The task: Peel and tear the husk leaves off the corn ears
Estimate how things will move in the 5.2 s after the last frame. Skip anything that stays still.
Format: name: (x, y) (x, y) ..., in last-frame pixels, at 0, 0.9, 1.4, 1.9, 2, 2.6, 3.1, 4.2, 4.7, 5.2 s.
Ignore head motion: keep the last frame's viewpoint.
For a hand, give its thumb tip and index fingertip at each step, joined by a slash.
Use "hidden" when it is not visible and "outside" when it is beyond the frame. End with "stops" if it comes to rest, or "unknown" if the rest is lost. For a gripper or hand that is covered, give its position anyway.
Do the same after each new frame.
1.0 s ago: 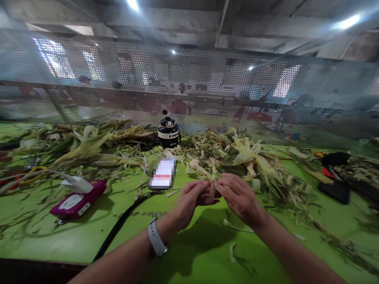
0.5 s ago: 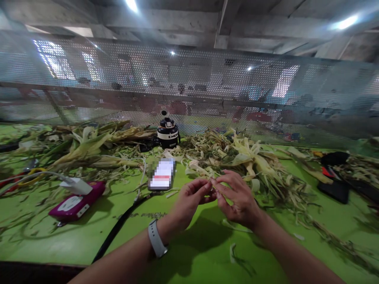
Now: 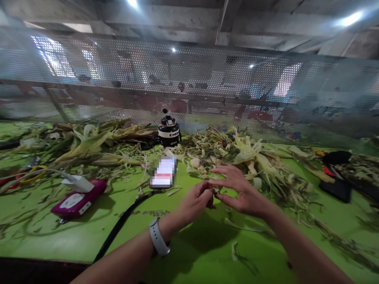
left hand: (216, 190)/(214, 193) (217, 190)/(215, 195) (217, 192)/(216, 196) (222, 192)/(220, 196) (222, 193)/(219, 196) (222, 192)/(217, 197) (214, 186)/(211, 187) (218, 191)/(214, 194) (217, 191)/(213, 196) (205, 196)/(209, 201)
right hand: (219, 195)/(209, 183) (218, 198)/(217, 189) (219, 194)/(215, 190) (222, 192)/(218, 190) (221, 192)/(217, 189) (221, 194)/(217, 188) (221, 193)/(210, 179) (218, 191)/(210, 184) (219, 190)/(213, 186) (216, 190)/(212, 188)

